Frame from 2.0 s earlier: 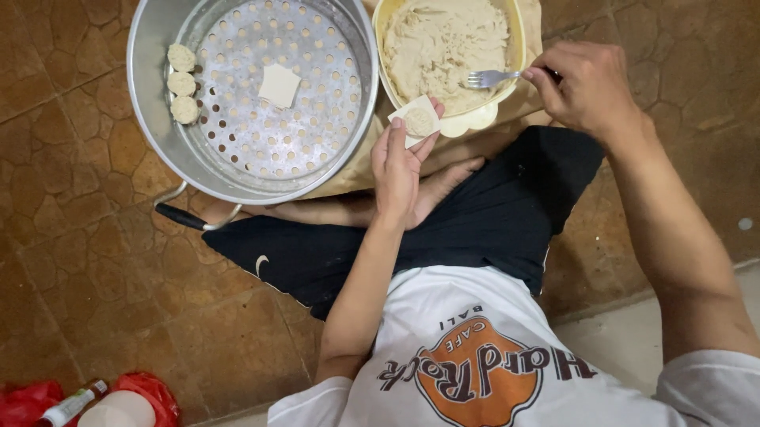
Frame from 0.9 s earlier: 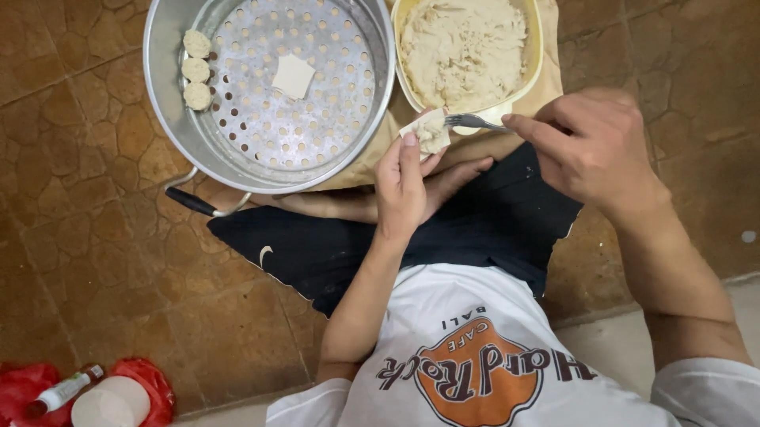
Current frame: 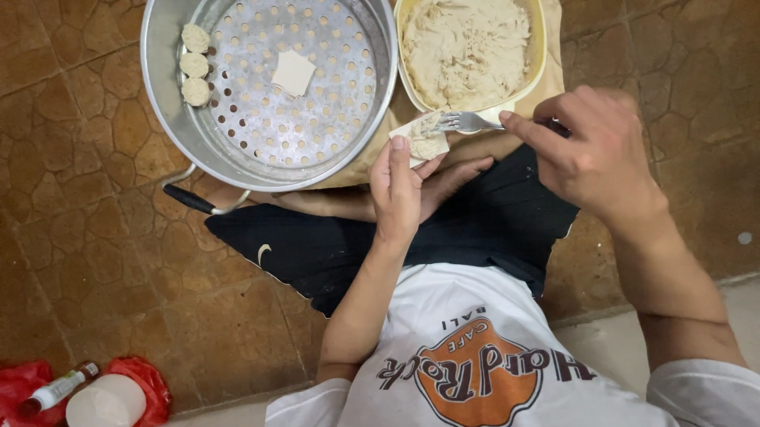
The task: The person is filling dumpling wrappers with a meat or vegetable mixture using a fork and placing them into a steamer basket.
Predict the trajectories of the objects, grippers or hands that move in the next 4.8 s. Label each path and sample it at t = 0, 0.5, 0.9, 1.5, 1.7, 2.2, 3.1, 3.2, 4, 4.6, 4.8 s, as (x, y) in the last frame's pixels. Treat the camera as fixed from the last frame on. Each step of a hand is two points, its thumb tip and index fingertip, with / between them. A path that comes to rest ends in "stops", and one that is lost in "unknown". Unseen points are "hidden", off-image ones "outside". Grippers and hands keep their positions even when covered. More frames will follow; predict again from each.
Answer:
metal fork: (489, 125) (497, 122) (506, 118) (492, 121) (497, 123) (496, 140) (504, 128) (504, 127) (493, 136) stops
dumpling wrapper with filling: (420, 139) (423, 138) (419, 138) (420, 138) (421, 140) (427, 139) (426, 142) (424, 143) (432, 152) stops
left hand: (397, 143)/(429, 132) (399, 142)/(427, 130) (397, 140)/(423, 130) (397, 143)/(427, 130) (397, 142)/(426, 129) (412, 151)/(429, 119) (409, 144)/(433, 116) (407, 145)/(431, 116) (412, 143)/(435, 115) (408, 145)/(432, 111) (416, 147)/(435, 112)
right hand: (542, 126)/(506, 112) (554, 112)/(527, 104) (559, 110)/(538, 110) (547, 112)/(516, 107) (564, 108)/(525, 101) (564, 118)/(531, 118) (556, 112)/(537, 111) (561, 110)/(538, 105) (533, 131)/(526, 134) (534, 126)/(533, 130) (539, 127)/(523, 129)

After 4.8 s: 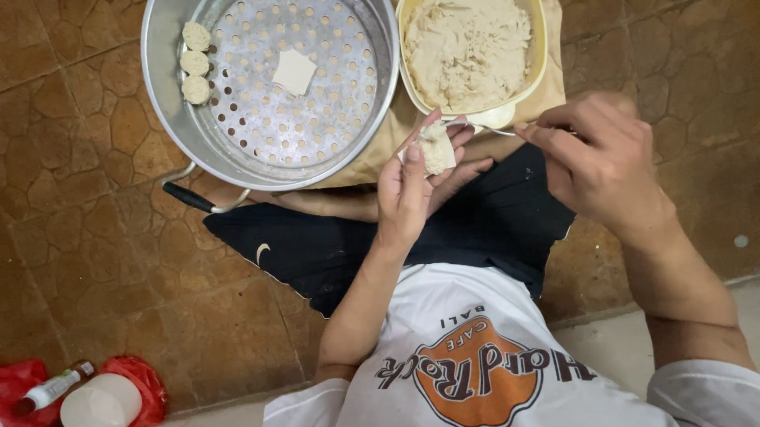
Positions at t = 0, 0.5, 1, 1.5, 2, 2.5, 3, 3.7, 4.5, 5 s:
metal fork: (496, 132) (499, 131) (501, 121) (503, 133) (492, 136) (489, 140) (490, 141) (481, 141) (468, 153) (465, 155)
dumpling wrapper with filling: (432, 149) (424, 148) (423, 148) (420, 146) (423, 146) (423, 148) (416, 148) stops
left hand: (417, 146)/(436, 111) (415, 147)/(430, 113) (408, 146)/(424, 109) (404, 143)/(421, 107) (407, 141)/(428, 107) (407, 141)/(428, 110) (397, 142)/(424, 109) (397, 146)/(415, 101) (386, 141)/(417, 104) (392, 143)/(416, 104)
right hand: (540, 127)/(525, 129) (550, 127)/(540, 130) (557, 121)/(534, 118) (557, 125)/(540, 125) (536, 127)/(523, 128) (536, 130)/(515, 129) (543, 137)/(518, 130) (529, 137)/(504, 125) (523, 145)/(485, 140) (521, 144)/(480, 141)

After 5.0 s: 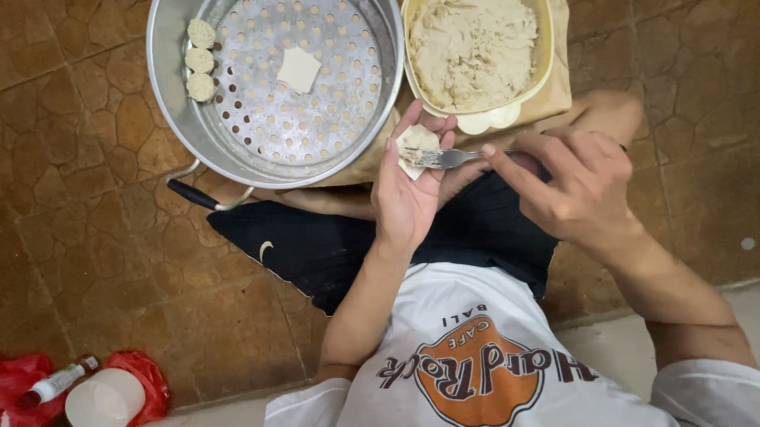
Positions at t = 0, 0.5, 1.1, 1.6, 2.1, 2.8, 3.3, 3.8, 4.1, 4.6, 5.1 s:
metal fork: (469, 155) (489, 140) (474, 159) (467, 164) (466, 167) (473, 175) (475, 172) (475, 167) (474, 175) stops
dumpling wrapper with filling: (417, 149) (413, 149) (406, 164) (403, 164) (402, 172) (401, 177) (410, 175) stops
left hand: (396, 142)/(420, 103) (392, 139)/(408, 102) (391, 131)/(413, 108) (385, 147)/(396, 110) (383, 140)/(394, 113) (385, 154)/(386, 121) (404, 141)/(404, 100) (403, 138)/(426, 108) (388, 136)/(398, 112) (390, 147)/(389, 115) (400, 143)/(405, 115)
right hand: (525, 144)/(484, 141) (539, 149)/(509, 133) (524, 157)/(492, 147) (521, 160)/(485, 158) (513, 160)/(485, 166) (532, 171)/(488, 166) (531, 164)/(490, 157) (529, 161)/(491, 158) (528, 171)/(494, 166) (523, 170)/(488, 170) (523, 166)/(490, 165)

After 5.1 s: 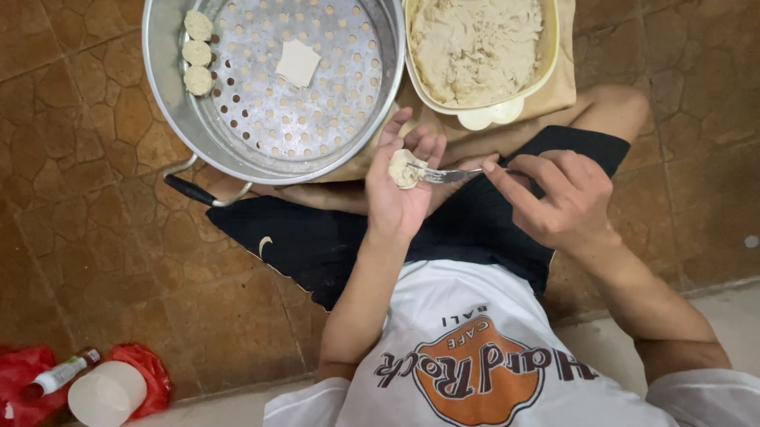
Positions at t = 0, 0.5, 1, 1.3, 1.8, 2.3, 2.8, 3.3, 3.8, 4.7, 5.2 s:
metal fork: (470, 173) (496, 160) (571, 70) (567, 52) (559, 65) (552, 62) (548, 58) (492, 127) (464, 149) (466, 152) (466, 160)
dumpling wrapper with filling: (405, 168) (403, 166) (411, 148) (411, 132) (414, 130) (413, 130) (413, 129) (412, 137) (414, 149) (401, 155) (407, 156)
left hand: (400, 139)/(404, 111) (391, 137)/(399, 112) (388, 113)/(418, 96) (383, 95)/(418, 84) (392, 94)/(429, 73) (390, 94)/(427, 72) (390, 92)/(427, 70) (396, 104)/(420, 72) (388, 110)/(409, 80) (382, 127)/(380, 96) (382, 119)/(408, 84)
right hand: (525, 164)/(491, 163) (547, 165)/(521, 148) (612, 59)/(629, 85) (608, 36)/(604, 37) (589, 66)/(589, 60) (577, 69)/(578, 65) (572, 69)/(572, 63) (542, 147)/(531, 142) (506, 149)/(483, 157) (509, 142)/(496, 153) (514, 154)/(504, 151)

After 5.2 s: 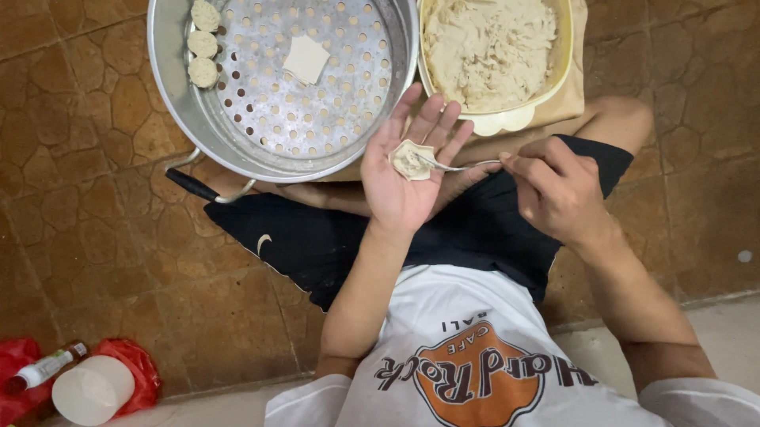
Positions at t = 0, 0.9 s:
left hand: (389, 122)/(417, 89) (394, 137)/(396, 121)
right hand: (517, 162)/(508, 159) (534, 167)/(508, 156)

